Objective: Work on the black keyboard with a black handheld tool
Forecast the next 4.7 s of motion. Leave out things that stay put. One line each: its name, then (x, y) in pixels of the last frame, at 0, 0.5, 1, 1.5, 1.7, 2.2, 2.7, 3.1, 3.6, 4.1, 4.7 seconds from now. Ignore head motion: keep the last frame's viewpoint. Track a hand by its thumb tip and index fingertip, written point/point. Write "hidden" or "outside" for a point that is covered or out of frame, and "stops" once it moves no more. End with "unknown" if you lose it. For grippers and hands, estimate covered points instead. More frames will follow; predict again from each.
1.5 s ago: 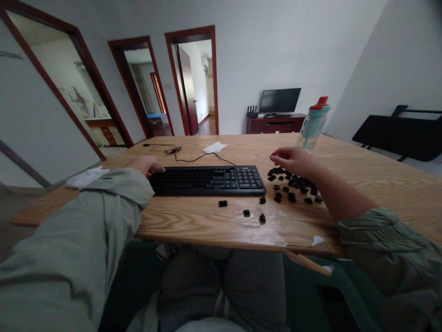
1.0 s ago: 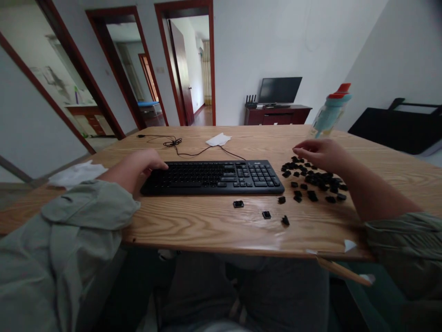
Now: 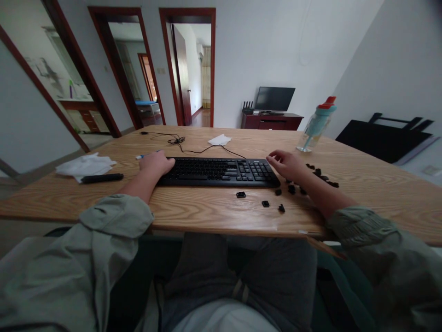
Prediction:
black handheld tool: (103, 178) (103, 178) (103, 178) (103, 178) (103, 178) (103, 178) (103, 178) (103, 178) (121, 161) (165, 150) (180, 146)
left hand: (172, 160)/(164, 159) (172, 161)/(164, 159) (171, 162)/(166, 161) (172, 161)/(169, 164) (173, 161)/(171, 164) (173, 163)/(170, 167) (173, 162)/(169, 166) (139, 153)/(140, 149) (131, 162)/(133, 154) (166, 134)/(162, 137) (166, 162)/(165, 162)
right hand: (270, 158)/(270, 160) (272, 160)/(274, 162) (275, 161)/(277, 163) (273, 163)/(275, 167) (273, 163)/(275, 167) (270, 164)/(273, 169) (270, 164)/(272, 170) (271, 160)/(274, 164) (222, 152)/(226, 155) (164, 147)/(161, 134) (164, 147)/(168, 157)

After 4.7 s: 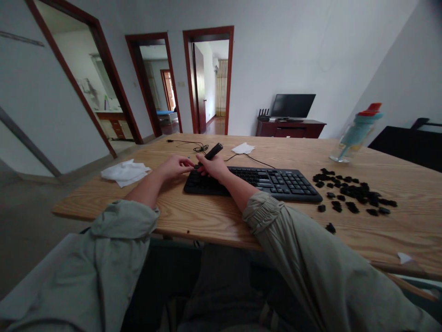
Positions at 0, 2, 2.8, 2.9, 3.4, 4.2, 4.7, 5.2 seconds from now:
black handheld tool: (211, 154) hidden (209, 166) (210, 166) (213, 163) (214, 162) (214, 157) (212, 156)
left hand: (196, 169)/(194, 169) (193, 171)/(197, 172) (193, 173)/(195, 176) (193, 173)/(196, 176) (193, 171)/(198, 173) (187, 176)/(194, 175) stops

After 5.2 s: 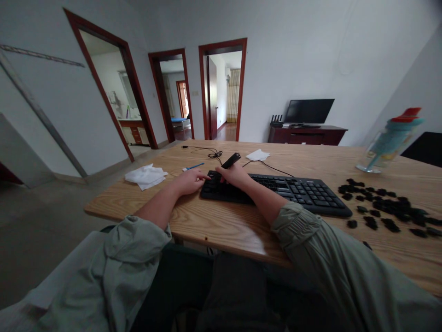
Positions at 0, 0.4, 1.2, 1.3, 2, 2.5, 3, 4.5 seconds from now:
black handheld tool: (229, 162) (231, 172) (227, 172) (227, 174) (227, 177) (224, 179) (222, 183) (225, 181)
right hand: (217, 170)/(220, 176) (220, 179)/(215, 174) (218, 177)/(218, 176) (217, 179)/(218, 177) (219, 183)/(216, 178) stops

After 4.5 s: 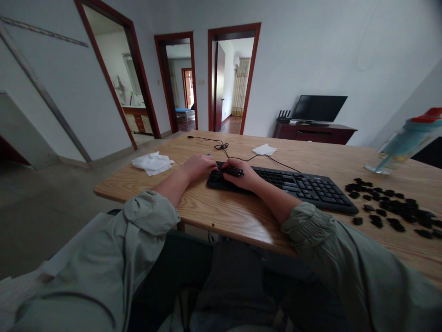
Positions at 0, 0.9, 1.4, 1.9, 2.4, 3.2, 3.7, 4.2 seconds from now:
black handheld tool: (233, 172) (234, 169) (235, 168) (232, 151) (229, 157) (231, 160) (237, 157) hidden
right hand: (225, 176)/(224, 172) (226, 174)/(225, 170) (226, 173)/(225, 169) (220, 160)/(221, 154) (222, 166)/(218, 160) (223, 164)/(220, 159) (225, 160)/(225, 155) unknown

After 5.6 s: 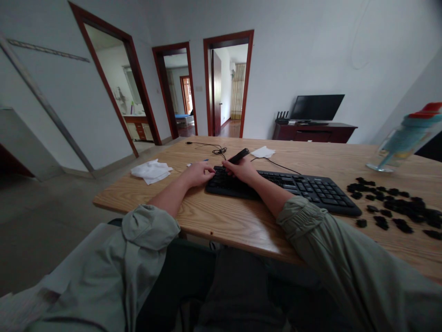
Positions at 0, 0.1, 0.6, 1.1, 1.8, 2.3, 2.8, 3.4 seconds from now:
black handheld tool: (237, 157) (238, 157) (239, 156) (236, 158) (235, 153) (231, 162) (233, 155) (229, 170)
right hand: (222, 163)/(225, 167) (223, 161)/(226, 166) (224, 161)/(226, 166) (221, 163)/(225, 170) (220, 159)/(223, 166) (218, 168)/(223, 172) (219, 162)/(224, 169) (219, 175)/(223, 174)

